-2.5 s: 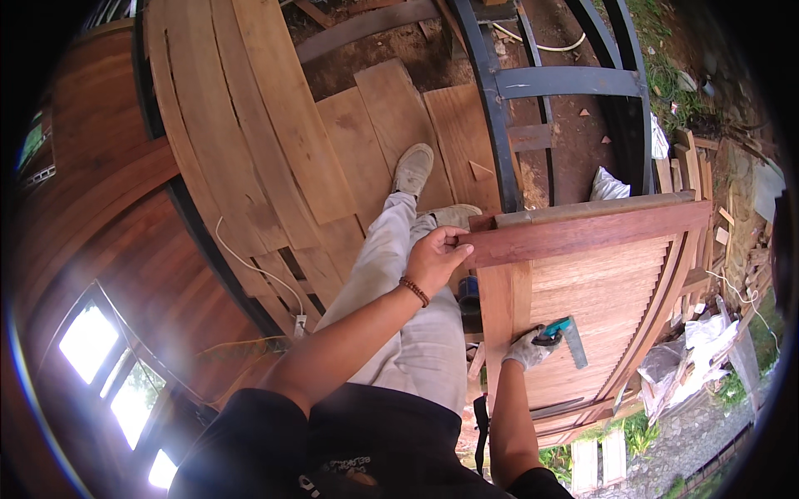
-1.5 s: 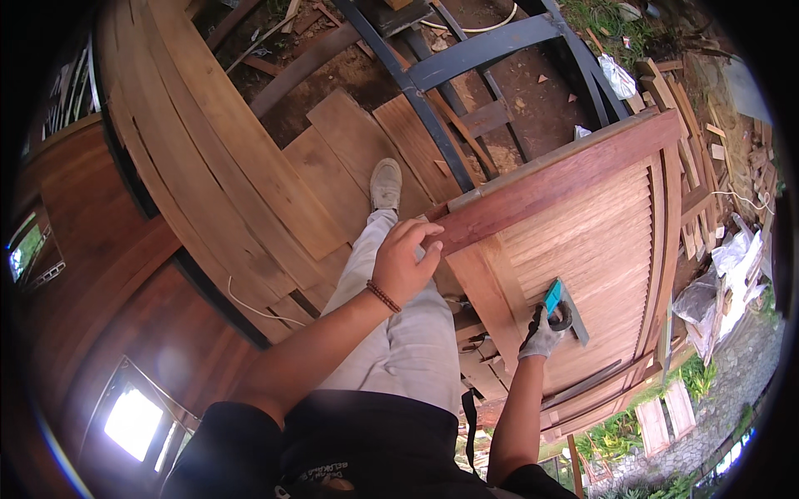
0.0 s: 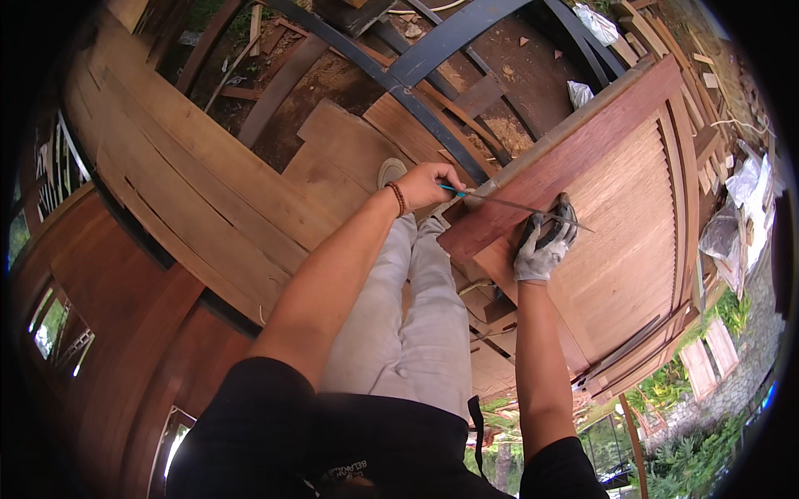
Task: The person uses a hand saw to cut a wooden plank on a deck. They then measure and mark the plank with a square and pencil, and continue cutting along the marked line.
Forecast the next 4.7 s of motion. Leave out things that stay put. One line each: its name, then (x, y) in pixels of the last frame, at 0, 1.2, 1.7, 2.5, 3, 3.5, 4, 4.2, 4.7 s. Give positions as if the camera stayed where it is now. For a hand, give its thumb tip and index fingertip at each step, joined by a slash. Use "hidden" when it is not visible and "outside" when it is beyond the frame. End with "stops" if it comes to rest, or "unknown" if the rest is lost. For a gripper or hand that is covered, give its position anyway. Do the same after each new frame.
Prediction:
steel try square with teal handle: (506, 203) (420, 238) (425, 244) (420, 235) (415, 234) (422, 234) (440, 239) stops
left hand: (451, 200)/(457, 190) (454, 186)/(451, 188) (448, 197)/(446, 197) (448, 193)/(445, 191) stops
right hand: (536, 217)/(564, 199) (523, 216)/(560, 201) (528, 219)/(561, 202) (520, 217)/(559, 201) (516, 218)/(559, 201) (521, 220)/(559, 201) stops

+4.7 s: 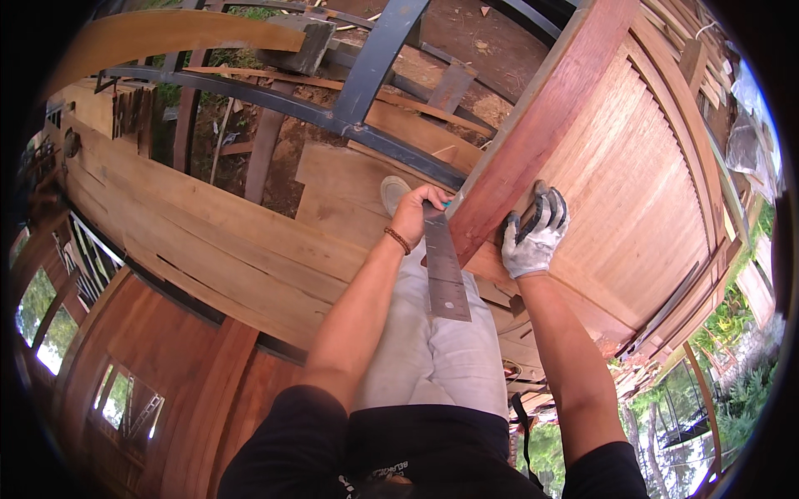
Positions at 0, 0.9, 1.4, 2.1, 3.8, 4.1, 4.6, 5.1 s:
steel try square with teal handle: (442, 252) (443, 230) (380, 143) outside outside outside outside outside
left hand: (436, 199)/(436, 208) (424, 206)/(419, 203) (401, 155)/(393, 143) (499, 3)/outside (569, 7)/outside (570, 5)/outside (546, 2)/outside (373, 31)/(370, 7)
right hand: (512, 217)/(542, 186) (505, 219)/(536, 186) (501, 221)/(532, 189) (645, 57)/(663, 48) unknown

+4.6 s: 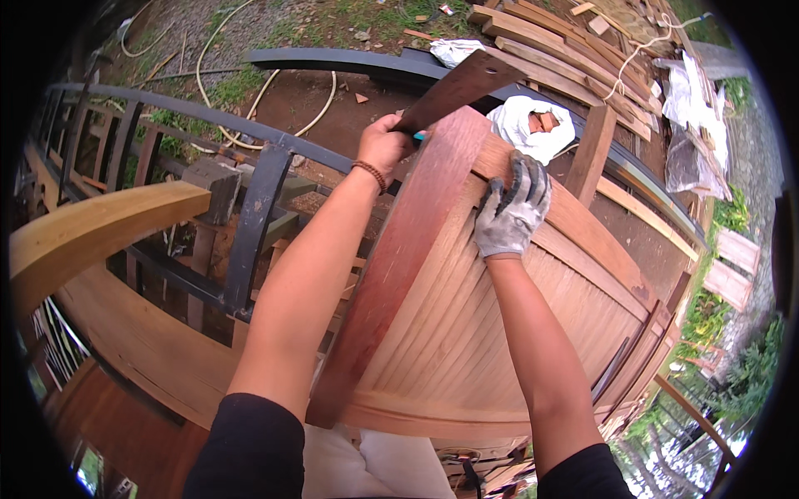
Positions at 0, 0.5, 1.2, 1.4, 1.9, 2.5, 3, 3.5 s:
steel try square with teal handle: (447, 96) (172, 185) (479, 391) (481, 373) (512, 344) (496, 362) stops
left hand: (406, 140)/(411, 122) (213, 267)/(208, 242) (386, 428)/(396, 415) (345, 474)/(355, 462) outside (278, 470)/(289, 464) (327, 457)/(326, 438) (322, 443)/(324, 423)
right hand: (493, 184)/(519, 155) (490, 182)/(514, 160) (434, 413)/(456, 392) (444, 400)/(478, 385) (459, 385)/(487, 379) (470, 378)/(499, 372) stops

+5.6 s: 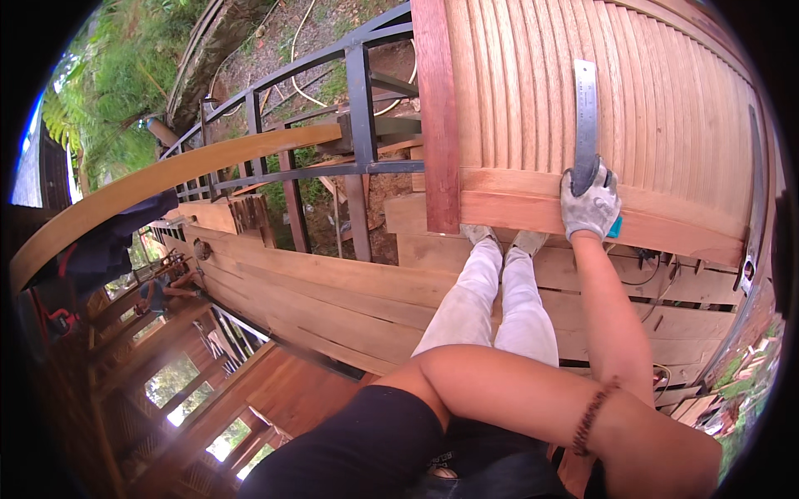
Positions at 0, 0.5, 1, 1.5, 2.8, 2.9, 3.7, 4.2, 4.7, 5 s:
steel try square with teal handle: (586, 143) (585, 137) (597, 137) (597, 161) (485, 123) (484, 119) stops
short dark pencil: hidden (500, 298) (427, 266) (401, 227) (440, 215) (435, 208) (442, 203) stops
right hand: (570, 173)/(599, 158) (570, 175)/(601, 157) (585, 175)/(612, 151) (605, 243)/(606, 203) (503, 184)/(503, 173) (502, 180)/(503, 169) (497, 184)/(497, 171) (490, 156)/(502, 135) (489, 163)/(502, 140) (488, 161)/(497, 145)

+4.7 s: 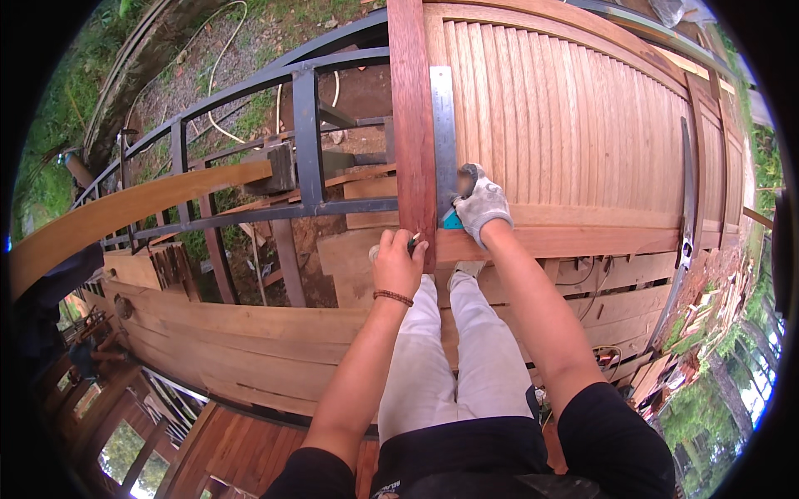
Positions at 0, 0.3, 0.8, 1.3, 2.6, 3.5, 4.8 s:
short dark pencil: (413, 242) (413, 243) (413, 243) (413, 244) (412, 244) (410, 243) (397, 257)
right hand: (456, 197)/(466, 173) (457, 195)/(463, 178) (454, 199)/(462, 186) stops

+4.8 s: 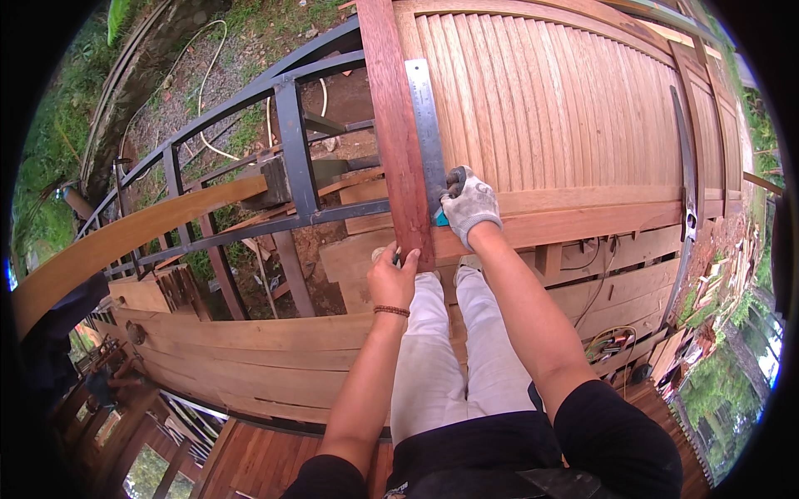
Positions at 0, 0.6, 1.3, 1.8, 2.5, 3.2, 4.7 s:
steel try square with teal handle: (429, 146) (429, 147) (428, 146) (430, 146) (429, 146) (429, 147) (443, 156)

